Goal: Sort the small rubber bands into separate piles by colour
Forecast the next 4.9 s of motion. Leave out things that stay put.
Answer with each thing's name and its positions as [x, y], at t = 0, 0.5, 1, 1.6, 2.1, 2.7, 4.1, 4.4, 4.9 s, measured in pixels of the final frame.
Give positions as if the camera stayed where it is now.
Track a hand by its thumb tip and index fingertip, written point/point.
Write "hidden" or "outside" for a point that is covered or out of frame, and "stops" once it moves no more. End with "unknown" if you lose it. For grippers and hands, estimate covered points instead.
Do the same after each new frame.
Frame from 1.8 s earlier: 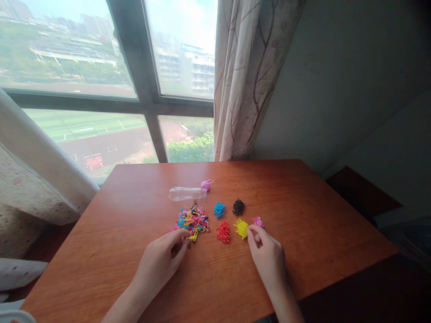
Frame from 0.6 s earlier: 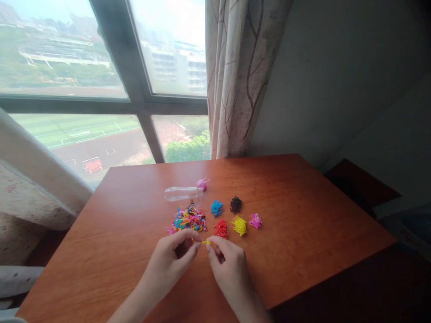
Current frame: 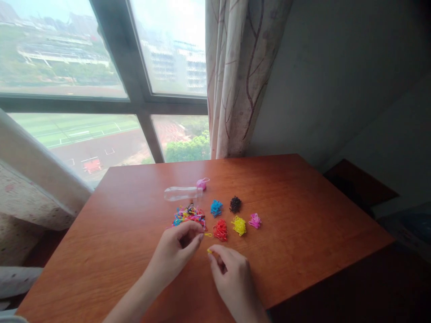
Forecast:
yellow rubber band: [208, 235] [236, 221] [235, 221] hidden hidden hidden hidden hidden hidden
yellow rubber band: [209, 251] [209, 261] [236, 238] [244, 227] hidden hidden hidden hidden hidden
black rubber band: hidden hidden hidden hidden hidden [187, 245] [194, 241] [236, 204] [238, 204]
left hand: [203, 235]/[203, 238] [235, 226]/[240, 224] [201, 236]/[205, 239] [184, 245]/[185, 250] [183, 246]/[184, 251] [174, 242]/[178, 239] [179, 247]/[184, 244] stops
right hand: [213, 254]/[208, 255] [215, 263]/[208, 266] [239, 241]/[234, 241] [249, 226]/[245, 227] [250, 226]/[247, 227] [196, 248]/[196, 248] [202, 242]/[198, 247] [239, 206]/[238, 209] [243, 205]/[242, 206]

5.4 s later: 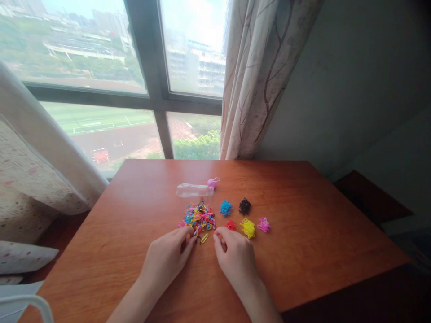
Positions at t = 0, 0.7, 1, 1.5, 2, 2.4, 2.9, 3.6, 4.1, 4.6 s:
pink rubber band: [197, 231] [198, 239] [202, 245] [207, 244] [210, 240] [268, 226] [267, 226] hidden hidden hidden
yellow rubber band: hidden hidden [203, 237] [202, 240] [200, 241] [199, 240] [200, 237] [243, 229] [245, 226] [240, 225]
left hand: [192, 238]/[192, 240] [189, 242]/[193, 243] [192, 247]/[197, 248] [195, 246]/[202, 237] [190, 243]/[195, 243] [190, 242]/[194, 243] [194, 242]/[196, 241] [242, 230]/[238, 233] [243, 231]/[238, 234] [230, 230]/[226, 234]
right hand: [219, 236]/[215, 238] [212, 247]/[207, 239] [211, 245]/[206, 245] [213, 243]/[207, 248] [219, 241]/[214, 245] [271, 228]/[270, 228] [273, 230]/[272, 227] [244, 251]/[237, 251] stops

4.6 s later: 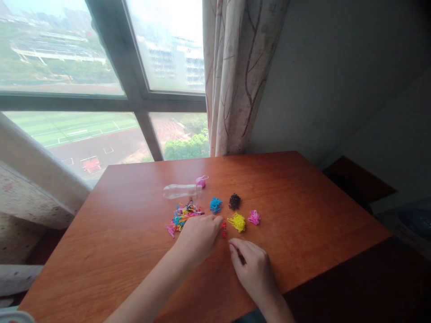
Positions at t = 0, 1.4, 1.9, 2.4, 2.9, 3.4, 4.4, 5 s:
yellow rubber band: hidden [197, 237] [220, 236] [239, 231] [237, 228] hidden hidden hidden
black rubber band: hidden [186, 235] [186, 235] [186, 235] [186, 235] [185, 239] [184, 238] [226, 205]
black rubber band: hidden [190, 240] [190, 240] [190, 240] [190, 240] [190, 240] [193, 244] [196, 252]
left hand: [221, 227]/[217, 232] [182, 248]/[185, 248] [181, 248]/[185, 249] [181, 248]/[186, 248] [180, 247]/[182, 247] [180, 246]/[182, 246] [180, 241]/[182, 242] [219, 205]/[221, 207]
right hand: [235, 246]/[228, 247] [202, 243]/[199, 245] [226, 241]/[223, 242] [245, 235]/[242, 237] [241, 237]/[237, 237] [200, 250]/[197, 246] [203, 246]/[200, 250] [206, 250]/[202, 255]

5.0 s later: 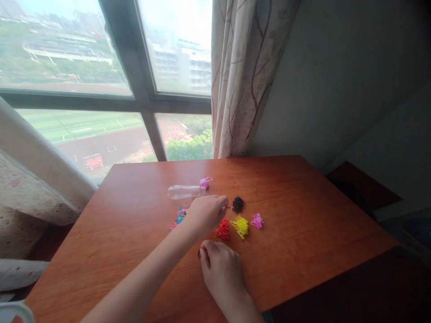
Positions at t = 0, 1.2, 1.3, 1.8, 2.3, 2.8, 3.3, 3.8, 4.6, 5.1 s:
black rubber band: [199, 254] [210, 238] [229, 224] [240, 205] hidden hidden hidden hidden hidden hidden
blue rubber band: hidden hidden hidden hidden hidden hidden [199, 240] [205, 243] [204, 248] [200, 249]
left hand: [222, 207]/[223, 209] [179, 244]/[184, 244] [178, 243]/[183, 242] [178, 244]/[183, 244] [177, 242]/[181, 240] [172, 238]/[177, 230] [179, 243]/[183, 238] [183, 248]/[190, 247] [184, 250]/[193, 249] [189, 254]/[195, 257]
right hand: [208, 251]/[204, 257] [219, 237]/[215, 241] [233, 220]/[229, 223] [244, 205]/[242, 206] [220, 222]/[216, 220] [205, 234]/[200, 226] [209, 245]/[199, 237] [215, 250]/[209, 241] [211, 249]/[206, 250] [209, 253]/[205, 255]

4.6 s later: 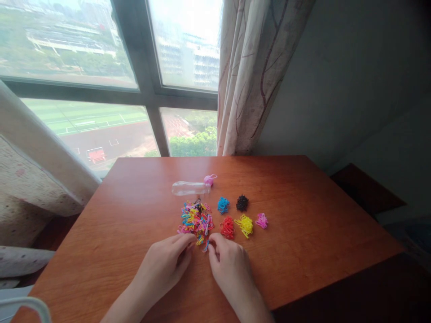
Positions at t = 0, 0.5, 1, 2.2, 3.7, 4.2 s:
blue rubber band: [207, 245] [203, 246] [201, 244] [211, 207] hidden hidden
left hand: [188, 247]/[196, 246] [193, 251]/[199, 254] [192, 248]/[196, 248] [208, 208]/[209, 209] [187, 243]/[192, 244] [189, 246]/[194, 248]

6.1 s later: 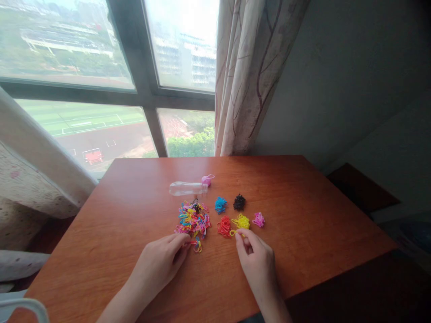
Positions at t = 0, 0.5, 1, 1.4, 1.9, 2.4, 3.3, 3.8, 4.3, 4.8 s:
yellow rubber band: [233, 232] [248, 227] hidden hidden hidden hidden hidden hidden hidden hidden
red rubber band: hidden [189, 235] [196, 227] [213, 216] [225, 219] hidden hidden hidden hidden hidden
yellow rubber band: [198, 249] [198, 249] [198, 249] [198, 249] [198, 249] [198, 249] [198, 249] [199, 249] [250, 226] [248, 225]
left hand: [185, 245]/[190, 246] [182, 241]/[187, 242] [191, 233]/[193, 234] [205, 216]/[207, 219] [219, 222]/[219, 225] [191, 233]/[192, 233] [188, 247]/[191, 247] stops
right hand: [240, 236]/[236, 236] [253, 226]/[251, 227] [238, 238]/[232, 234] [218, 253]/[209, 252] [217, 254]/[208, 256] [214, 254]/[208, 255] [206, 250]/[199, 242] [208, 251]/[202, 253] [252, 230]/[251, 230] [253, 227]/[252, 227]

